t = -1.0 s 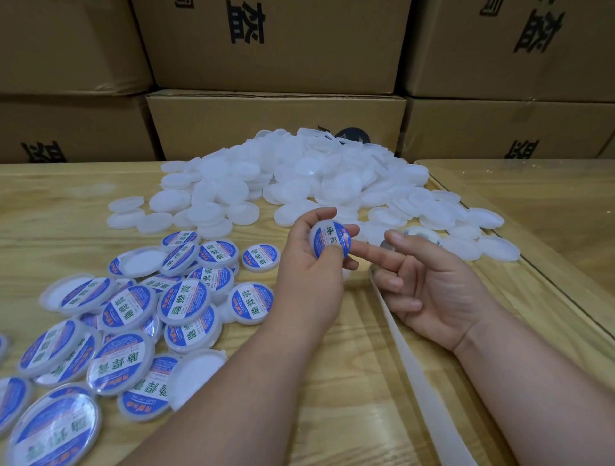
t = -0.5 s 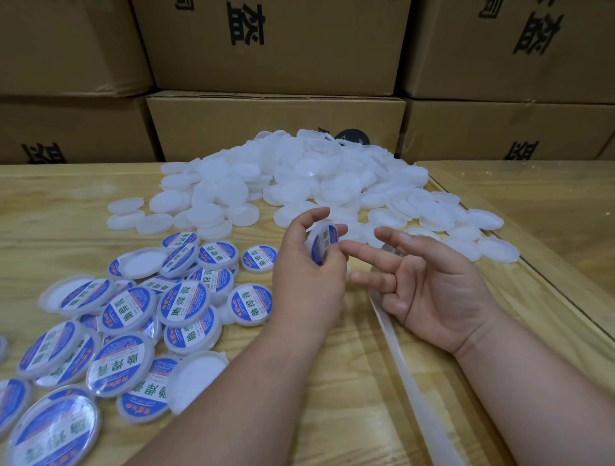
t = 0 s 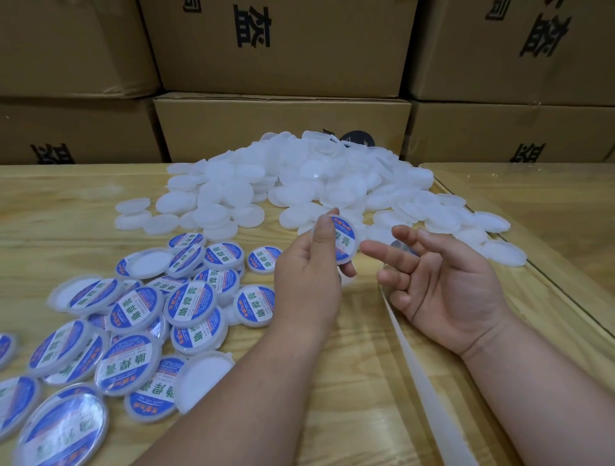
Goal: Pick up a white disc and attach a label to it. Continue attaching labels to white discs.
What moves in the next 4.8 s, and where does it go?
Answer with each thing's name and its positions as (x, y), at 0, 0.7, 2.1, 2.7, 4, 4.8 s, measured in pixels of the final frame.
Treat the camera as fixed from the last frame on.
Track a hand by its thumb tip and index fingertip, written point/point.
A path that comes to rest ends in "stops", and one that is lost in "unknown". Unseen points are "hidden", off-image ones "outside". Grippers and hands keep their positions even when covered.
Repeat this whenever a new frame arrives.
white disc with blue label: (339, 239) (240, 235) (253, 306) stops
white plastic disc: hidden (334, 271) (353, 271) (353, 256) (350, 258) (320, 247)
label roll with white backing strip: (411, 360) (406, 351) (404, 346) (400, 335) (423, 349) (402, 368)
left hand: (323, 211)/(353, 231) (259, 221)/(290, 224) (358, 268)/(348, 246) (359, 255)/(371, 235) (372, 255)/(377, 242) (339, 245)/(353, 232)
right hand: (415, 235)/(392, 230) (417, 235)/(393, 235) (390, 267)/(396, 284) (381, 266)/(390, 282) (390, 273)/(373, 253) (383, 263)/(370, 242)

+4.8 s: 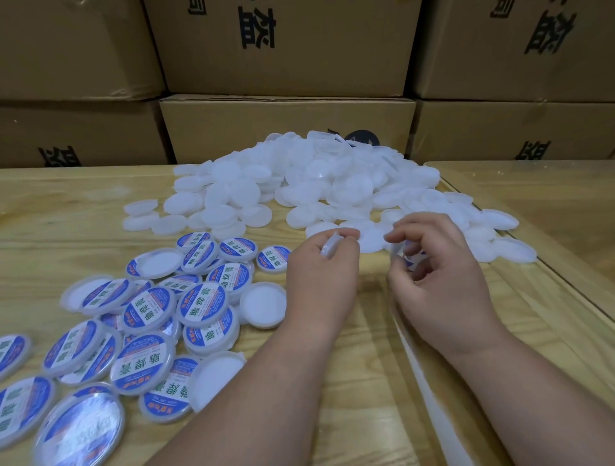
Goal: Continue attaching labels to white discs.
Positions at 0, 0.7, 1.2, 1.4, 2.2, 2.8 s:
white plastic disc: (332, 245) (347, 258) (360, 249) (362, 251) (351, 242) (350, 248)
round blue label: hidden (391, 236) (368, 250) (366, 253) (353, 243) (352, 248)
label roll with white backing strip: (416, 365) (425, 355) (421, 355) (419, 356) (421, 357) (416, 351)
left hand: (350, 243)/(364, 230) (331, 241)/(355, 213) (338, 229)/(371, 221) (348, 224)/(374, 224) (361, 238)/(362, 210) (333, 215)/(352, 248)
right hand: (394, 260)/(382, 239) (404, 247)/(412, 232) (388, 255)/(393, 234) (381, 255)/(392, 239) (391, 249)/(390, 236) (412, 260)/(408, 250)

